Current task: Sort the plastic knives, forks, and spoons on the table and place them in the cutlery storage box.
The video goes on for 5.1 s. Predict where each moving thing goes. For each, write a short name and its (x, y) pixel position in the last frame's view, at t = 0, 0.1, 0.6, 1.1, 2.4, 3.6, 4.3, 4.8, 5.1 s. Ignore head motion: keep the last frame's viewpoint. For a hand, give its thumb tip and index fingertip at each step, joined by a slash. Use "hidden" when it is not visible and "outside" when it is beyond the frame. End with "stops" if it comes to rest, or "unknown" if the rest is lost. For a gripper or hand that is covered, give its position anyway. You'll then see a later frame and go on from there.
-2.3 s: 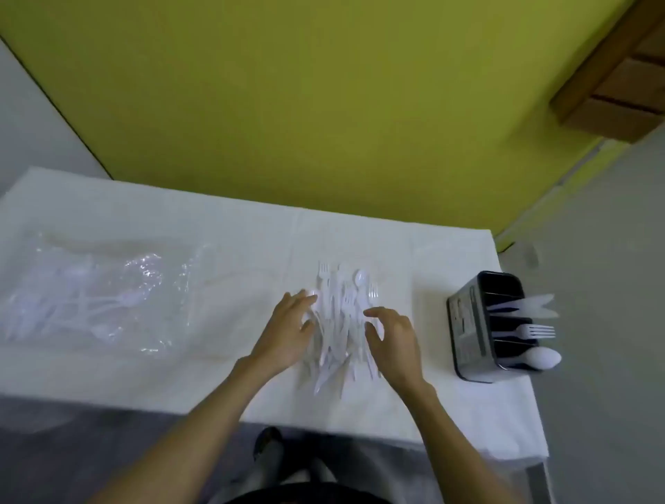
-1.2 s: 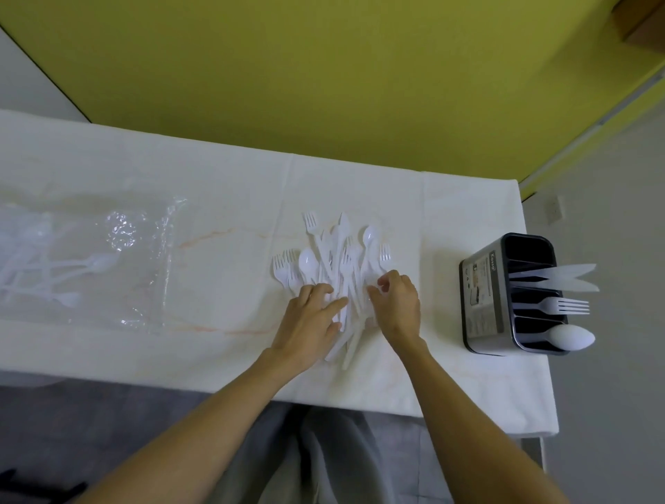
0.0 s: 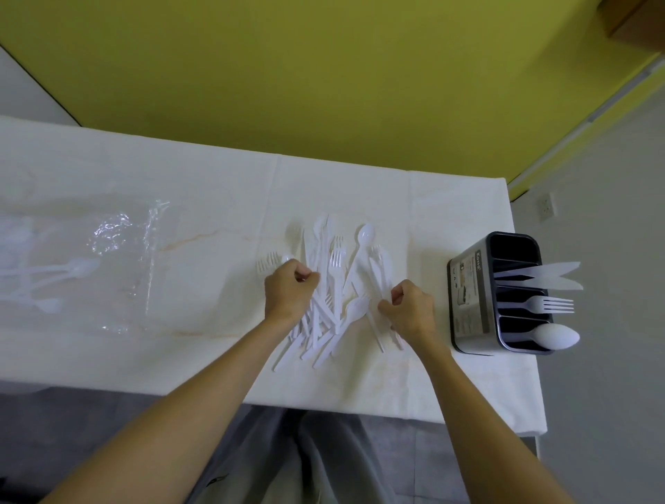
bunch of white plastic knives: (382, 283) (382, 289) (373, 305) (397, 290) (381, 276) (382, 275) (440, 251) (562, 265) (548, 267)
bunch of white plastic knives: hidden hidden (312, 265) (311, 267) (294, 251) (322, 241) (335, 216) (488, 200) (523, 238)
left hand: (313, 275)/(311, 280) (319, 289)/(315, 290) (322, 293)/(316, 298) (315, 287)/(315, 292) (300, 255)/(286, 257) (326, 262)/(315, 265) (348, 228)/(341, 236) (510, 219)/(496, 224) (528, 257)/(512, 255)
right hand: (383, 302)/(392, 302) (380, 307)/(389, 305) (369, 328)/(382, 325) (389, 314)/(390, 310) (368, 286)/(369, 289) (369, 287)/(370, 291) (422, 258)/(421, 264) (553, 269)/(555, 280) (546, 274)/(542, 290)

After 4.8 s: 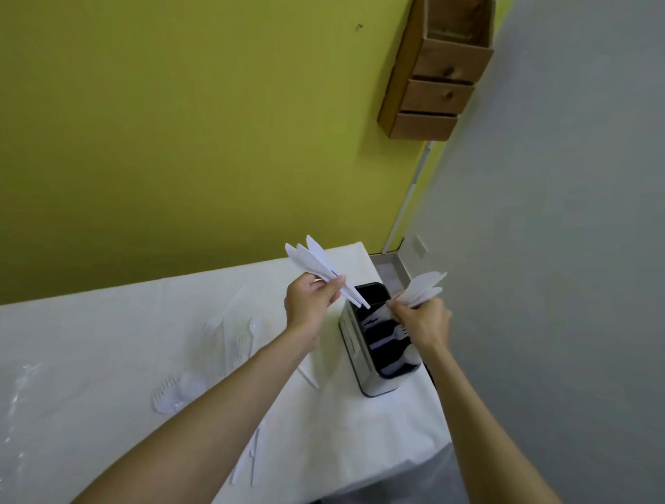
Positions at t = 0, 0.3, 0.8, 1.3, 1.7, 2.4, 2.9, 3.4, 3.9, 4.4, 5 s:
bunch of white plastic knives: (408, 295) (401, 300) (385, 305) (391, 305) stops
bunch of white plastic knives: (324, 270) (365, 287) (367, 302) hidden hidden hidden hidden hidden hidden hidden hidden
left hand: (343, 279)/(338, 284) (373, 299)/(364, 302) (354, 322)/(363, 291) (232, 382)/(234, 361) (219, 413)/(216, 382) (211, 408)/(219, 396) (242, 420)/(235, 407) (228, 420)/(228, 412) (228, 418)/(229, 413) (229, 423)/(230, 411) (220, 405)/(214, 409)
right hand: (392, 302)/(398, 310) (389, 308)/(393, 320) (399, 299)/(401, 292) (268, 345)/(262, 338) (241, 328)/(218, 307) (253, 369)/(264, 366) (284, 355)/(294, 350) (258, 384)/(278, 387) (277, 356)/(281, 350) (249, 379)/(263, 376) (251, 392)/(260, 390)

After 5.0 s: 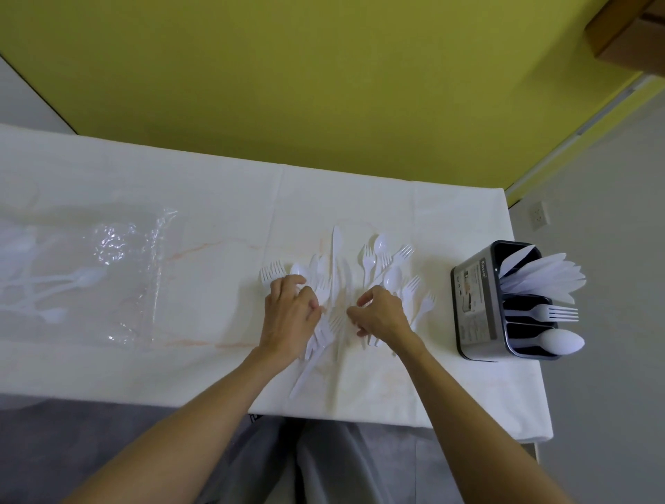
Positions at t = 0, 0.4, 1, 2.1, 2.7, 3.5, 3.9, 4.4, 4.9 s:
few white plastic knives: (348, 283) (350, 288) (373, 254) (359, 289) (357, 292) (379, 279) (482, 261) (573, 268) (549, 271)
white plastic knife: hidden hidden hidden (313, 283) (318, 290) (320, 283) (359, 252) (513, 244) hidden
left hand: (320, 308)/(314, 309) (328, 380)/(297, 372) (324, 348)/(311, 358) (312, 309)/(301, 305) (329, 296)/(319, 305) (317, 297)/(308, 310) (369, 255)/(356, 257) (522, 257)/(510, 259) (472, 276)/(484, 266)
right hand: (352, 308)/(360, 309) (347, 309)/(353, 319) (356, 280)/(359, 284) (349, 307)/(355, 311) (352, 311)/(367, 314) (368, 301)/(370, 298) (459, 263)/(457, 266) (544, 273)/(553, 293) (562, 276)/(565, 265)

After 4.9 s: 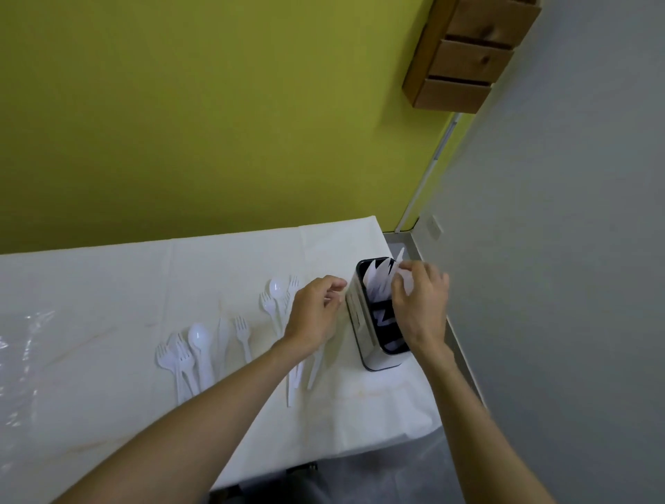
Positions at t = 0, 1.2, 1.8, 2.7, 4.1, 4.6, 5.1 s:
white plastic knife: (222, 346) (222, 346) (222, 346) (222, 346) (222, 346) (228, 352) (265, 313)
bunch of white plastic forks: hidden (160, 360) (160, 360) (160, 360) (160, 363) (176, 358) (180, 356)
left hand: (338, 297)/(346, 285) (217, 384)/(209, 353) (201, 381)/(193, 362) (188, 384)/(182, 369) (162, 377)/(152, 369) (192, 380)/(186, 367) (210, 345)/(215, 328)
right hand: (399, 277)/(401, 267) (251, 362)/(253, 353) (250, 351)/(259, 353) (229, 359)/(257, 351) (220, 366)/(233, 368) (238, 359)/(247, 359) (267, 317)/(270, 320)

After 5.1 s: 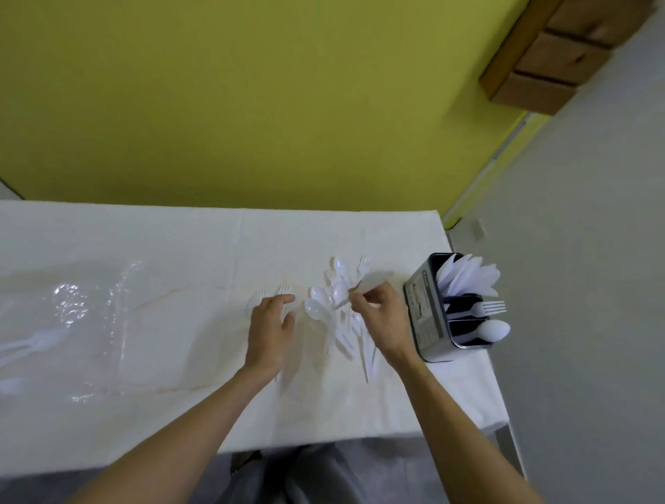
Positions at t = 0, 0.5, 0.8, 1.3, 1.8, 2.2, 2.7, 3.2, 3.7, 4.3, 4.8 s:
white plastic knife: (362, 290) (538, 280) (527, 286) hidden hidden hidden hidden hidden hidden hidden hidden
bunch of white plastic forks: hidden hidden hidden (391, 327) (379, 321) (379, 320) (379, 308) (373, 305) (373, 298) (373, 300) (364, 294)
bunch of white plastic forks: (265, 317) (269, 316) (269, 316) (269, 316) (269, 316) (269, 316) (269, 316) (269, 316) (269, 316) (269, 316) (268, 302)
left hand: (290, 311)/(295, 297) (363, 294)/(372, 284) (340, 301)/(349, 293) (336, 359)/(348, 330) (312, 343)/(316, 332) (319, 345)/(319, 331) (338, 352)/(352, 329) (325, 347)/(329, 334) (329, 319)/(334, 311) (326, 345)/(328, 329) (287, 323)/(284, 314)
right hand: (354, 294)/(356, 297) (480, 281)/(484, 284) (472, 283)/(469, 285) (372, 345)/(376, 332) (377, 326)/(385, 325) (379, 324)/(383, 328) (366, 313)/(374, 317) (367, 315)/(372, 323) (364, 307)/(374, 314) (363, 288)/(370, 297) (363, 282)/(369, 287)

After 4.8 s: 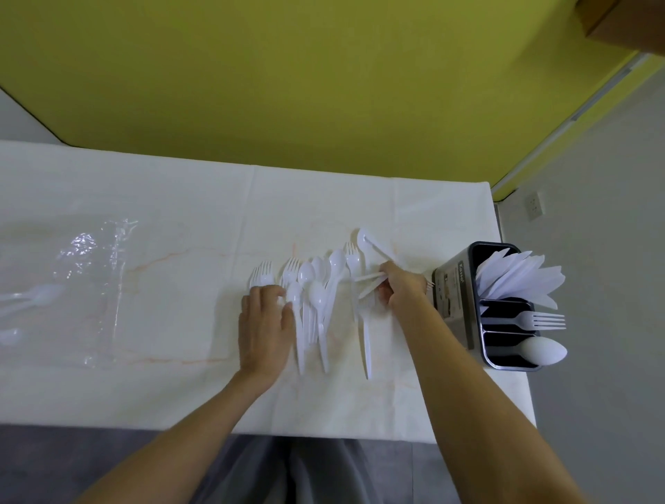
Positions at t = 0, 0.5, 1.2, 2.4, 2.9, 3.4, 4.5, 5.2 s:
bunch of white plastic forks: (378, 281) (369, 311) (373, 283) (362, 275) (368, 291) (327, 303) (360, 301) (593, 311)
bunch of white plastic forks: (261, 285) (261, 297) (265, 300) (253, 294) (248, 291) (243, 313) (233, 294) (491, 264)
left hand: (285, 307)/(282, 296) (264, 311)/(256, 306) (267, 316)/(261, 317) (259, 308)/(250, 327) (281, 309)/(250, 307) (260, 320)/(243, 324) (240, 313)/(231, 321) (492, 285)/(480, 293)
right hand: (378, 267)/(385, 273) (353, 331)/(380, 329) (357, 275)/(365, 279) (354, 281)/(363, 285) (354, 297)/(362, 301) (318, 317)/(323, 320) (346, 305)/(351, 308) (546, 306)/(547, 325)

